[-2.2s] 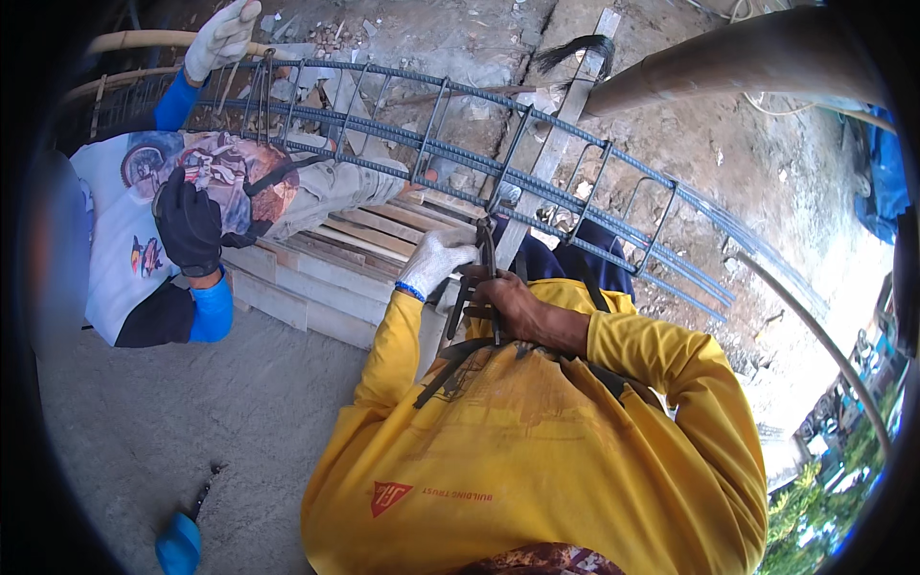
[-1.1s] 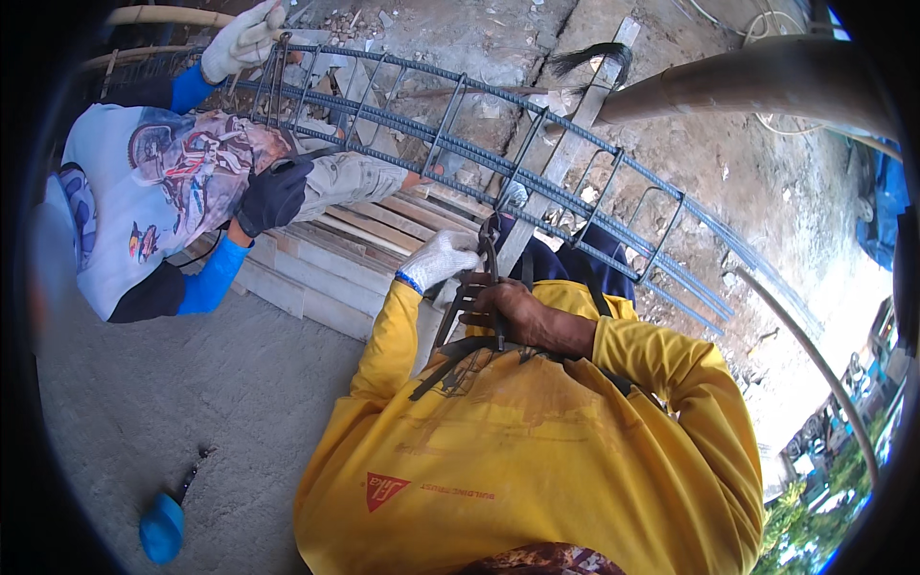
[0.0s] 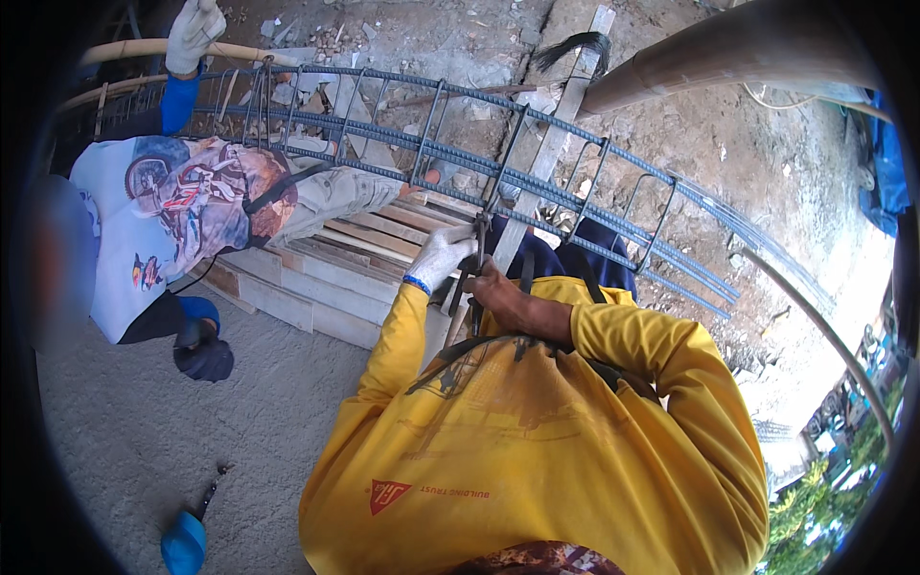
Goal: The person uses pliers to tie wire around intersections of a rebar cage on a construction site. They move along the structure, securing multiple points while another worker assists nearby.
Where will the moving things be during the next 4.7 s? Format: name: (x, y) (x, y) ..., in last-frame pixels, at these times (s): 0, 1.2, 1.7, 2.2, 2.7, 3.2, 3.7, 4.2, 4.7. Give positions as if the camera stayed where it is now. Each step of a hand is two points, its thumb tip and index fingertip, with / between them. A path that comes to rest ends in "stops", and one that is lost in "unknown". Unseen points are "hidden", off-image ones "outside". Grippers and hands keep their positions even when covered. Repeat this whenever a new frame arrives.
dark metal pliers: (476, 264) (465, 260) (456, 261) (462, 254) (457, 251) (453, 250) (460, 253) (464, 253) (466, 249)
left hand: (474, 244)/(480, 237) (457, 290)/(469, 295) (450, 297)/(435, 288) (451, 276)/(451, 272) (441, 264)/(441, 259) (443, 281)/(436, 276) (450, 286)/(460, 279) (470, 292)/(470, 292) (463, 281)/(458, 285)
right hand: (462, 284)/(462, 270) (451, 274)/(448, 274) (437, 248)/(443, 256) (445, 247)/(450, 249) (440, 246)/(448, 245) (446, 251)/(446, 243) (460, 241)/(458, 245) (463, 252)/(464, 249) (449, 278)/(452, 258)

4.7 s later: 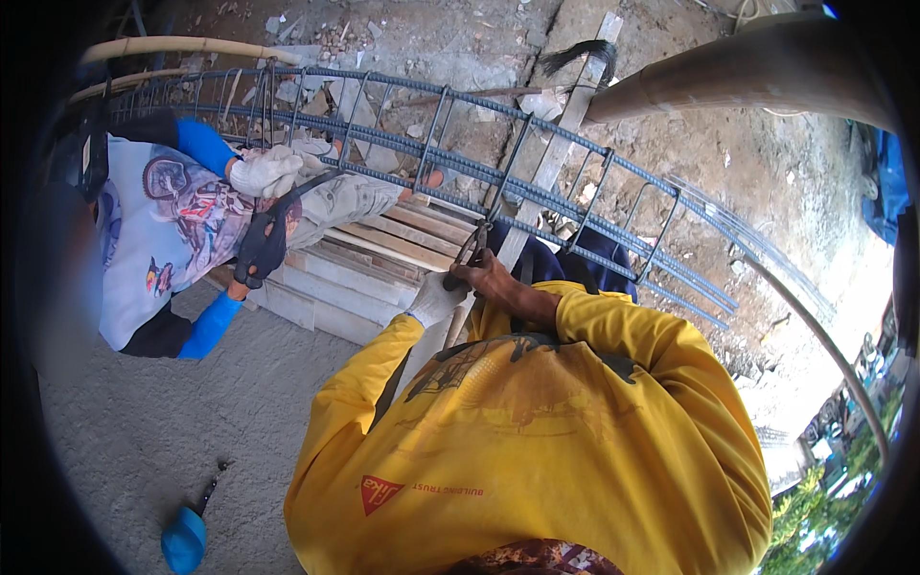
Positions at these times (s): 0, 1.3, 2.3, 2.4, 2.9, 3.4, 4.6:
dark metal pliers: (470, 256) (466, 259) (497, 249) (579, 228) (719, 354) hidden hidden
left hand: (466, 287)/(461, 291) (450, 307)/(450, 304) (462, 279)/(469, 257) (498, 245)/(502, 220) (616, 243)/(620, 226) (613, 241)/(606, 227) (574, 206)/(548, 191)
right hand: (452, 285)/(455, 265) (438, 258)/(441, 259) (482, 249)/(477, 258) (581, 224)/(562, 229) (712, 353)/(716, 359) (601, 398)/(596, 403) (730, 352)/(727, 356)

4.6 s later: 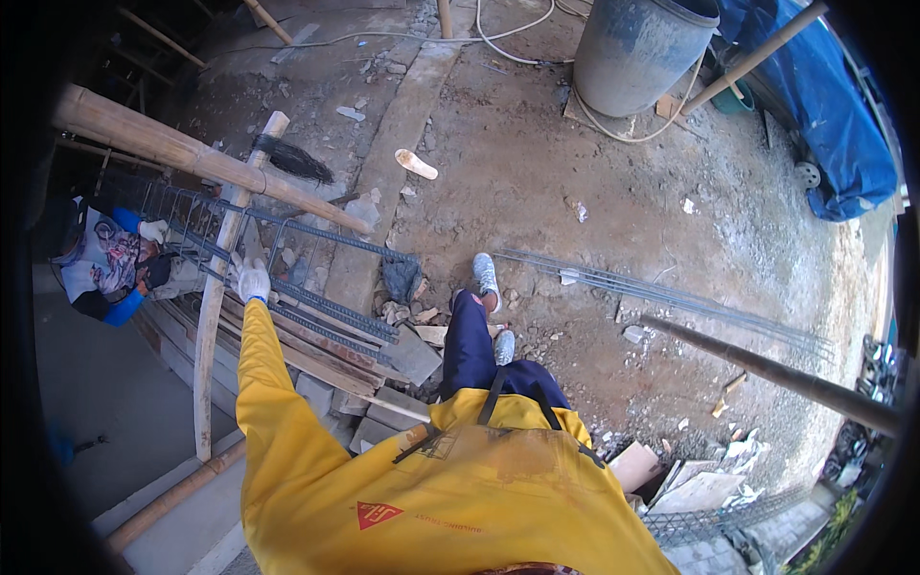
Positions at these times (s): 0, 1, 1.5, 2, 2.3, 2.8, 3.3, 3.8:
dark metal pliers: hidden (647, 188) (482, 32) (351, 34) (319, 30) (243, 37) (129, 115) (143, 191)
left hand: (256, 260)/(247, 253) (258, 279)/(250, 289) (303, 145)/(295, 151) (391, 143)/(390, 157) (371, 121)/(375, 130) (365, 126)/(371, 127) (347, 97)/(355, 99) (273, 95)/(282, 100)
right hand: (582, 433)/(582, 439) (637, 193)/(635, 196) (476, 33)/(478, 38) (349, 39)/(347, 40) (317, 34)/(317, 35) (237, 39)/(237, 40) (127, 122)/(128, 123) (143, 195)/(142, 193)

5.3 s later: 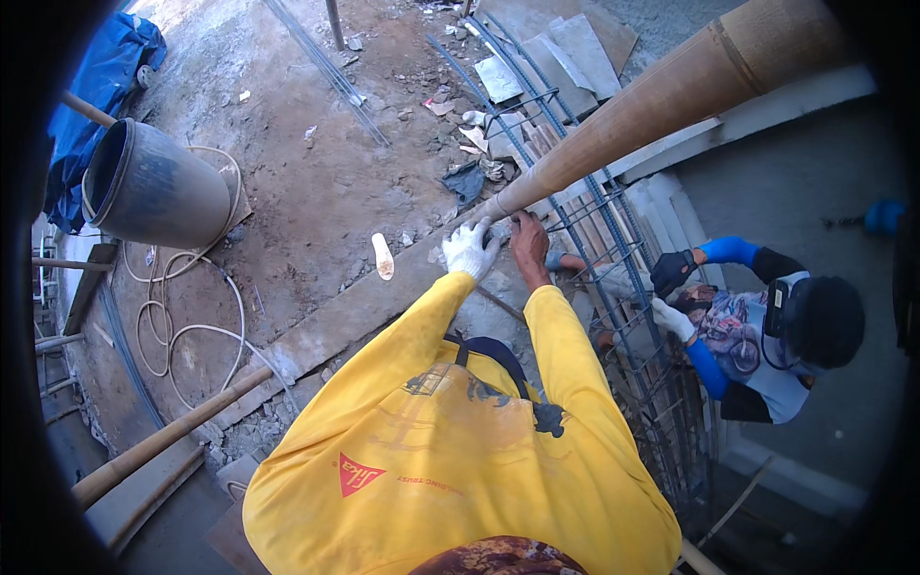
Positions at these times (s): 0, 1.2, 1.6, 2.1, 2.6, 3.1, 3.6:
thin strand of tie wire: hidden hidden (605, 220) (615, 344) (509, 451) (452, 488) (319, 459)
left hand: (498, 240)/(486, 220) (498, 238)/(482, 232) (493, 231)/(477, 217) (568, 397)/(598, 318) (496, 457)/(503, 430) (434, 500)/(447, 463) (381, 480)/(390, 470)
right hand: (512, 224)/(515, 217) (516, 230)/(519, 225) (637, 225)/(631, 226) (645, 373)/(641, 365) (541, 451)/(537, 448) (471, 490)/(469, 485) (423, 485)/(421, 479)

